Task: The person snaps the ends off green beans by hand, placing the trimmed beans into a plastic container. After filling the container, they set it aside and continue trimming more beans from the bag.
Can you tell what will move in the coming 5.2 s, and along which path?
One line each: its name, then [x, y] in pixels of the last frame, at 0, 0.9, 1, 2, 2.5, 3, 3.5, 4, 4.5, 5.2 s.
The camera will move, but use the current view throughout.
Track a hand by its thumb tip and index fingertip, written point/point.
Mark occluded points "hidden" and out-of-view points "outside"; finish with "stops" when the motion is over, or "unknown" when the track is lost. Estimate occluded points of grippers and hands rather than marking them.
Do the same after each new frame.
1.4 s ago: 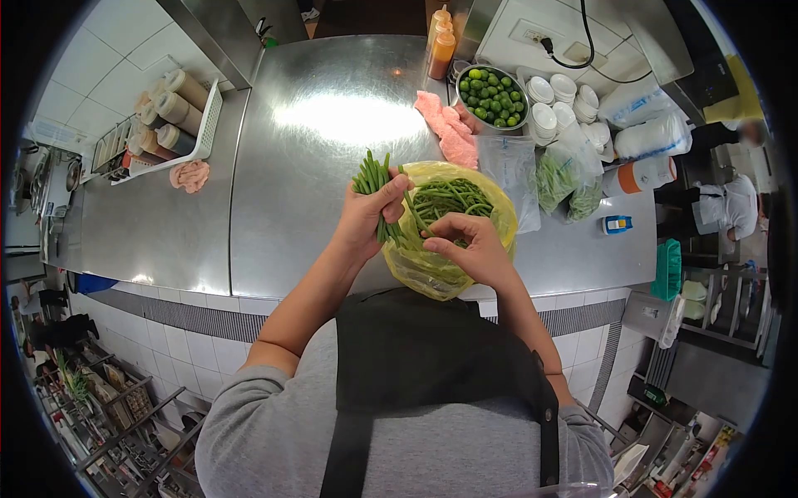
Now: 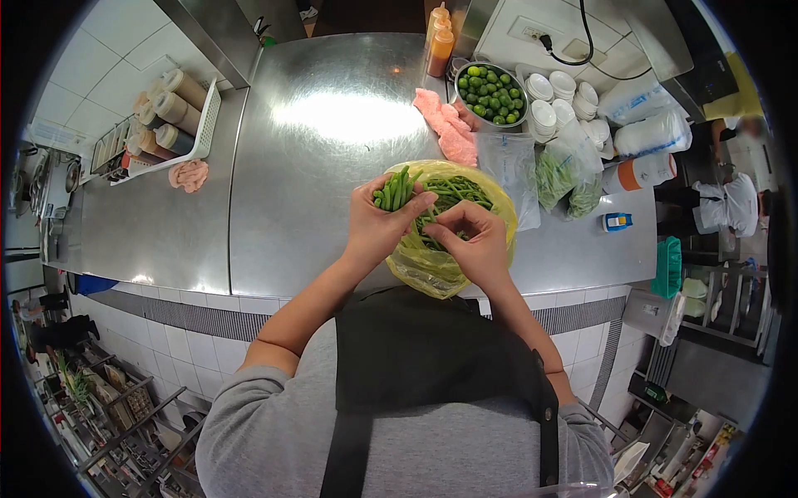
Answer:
bunch of green beans: [395, 195] [387, 190] [387, 191] [414, 209] [406, 205] [372, 190] [391, 201] [398, 219] [394, 214] [406, 218]
left hand: [432, 196]/[421, 193] [422, 192]/[412, 187] [422, 191]/[413, 186] [444, 222]/[442, 213] [437, 212]/[432, 207] [395, 171]/[394, 168] [405, 172]/[408, 171] [432, 206]/[426, 208] [427, 217]/[426, 210] [439, 232]/[430, 223]
right hand: [429, 231]/[434, 227] [455, 206]/[454, 191] [452, 214]/[447, 197] [451, 208]/[453, 204] [468, 205]/[464, 197] [430, 228]/[431, 229] [443, 218]/[452, 214] [457, 222]/[464, 219] [449, 212]/[451, 207] [456, 197]/[464, 200]

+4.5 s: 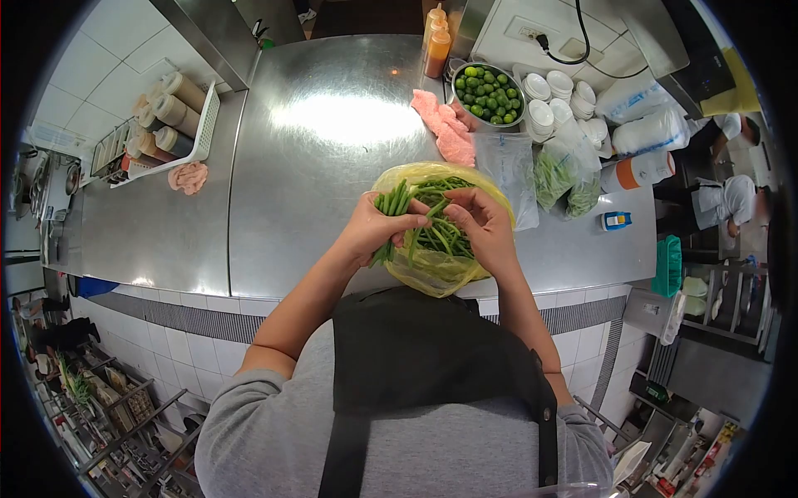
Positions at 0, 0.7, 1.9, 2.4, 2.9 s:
bunch of green beans: [391, 214] [403, 218] [397, 209] [409, 201] [421, 208]
left hand: [424, 217]/[423, 210] [436, 232]/[428, 223] [413, 188]/[416, 191] [434, 205]/[431, 195] [442, 214]/[438, 203]
right hand: [446, 212]/[448, 207] [453, 196]/[461, 200] [459, 232]/[466, 228] [468, 213]/[466, 212] [463, 210]/[460, 204]

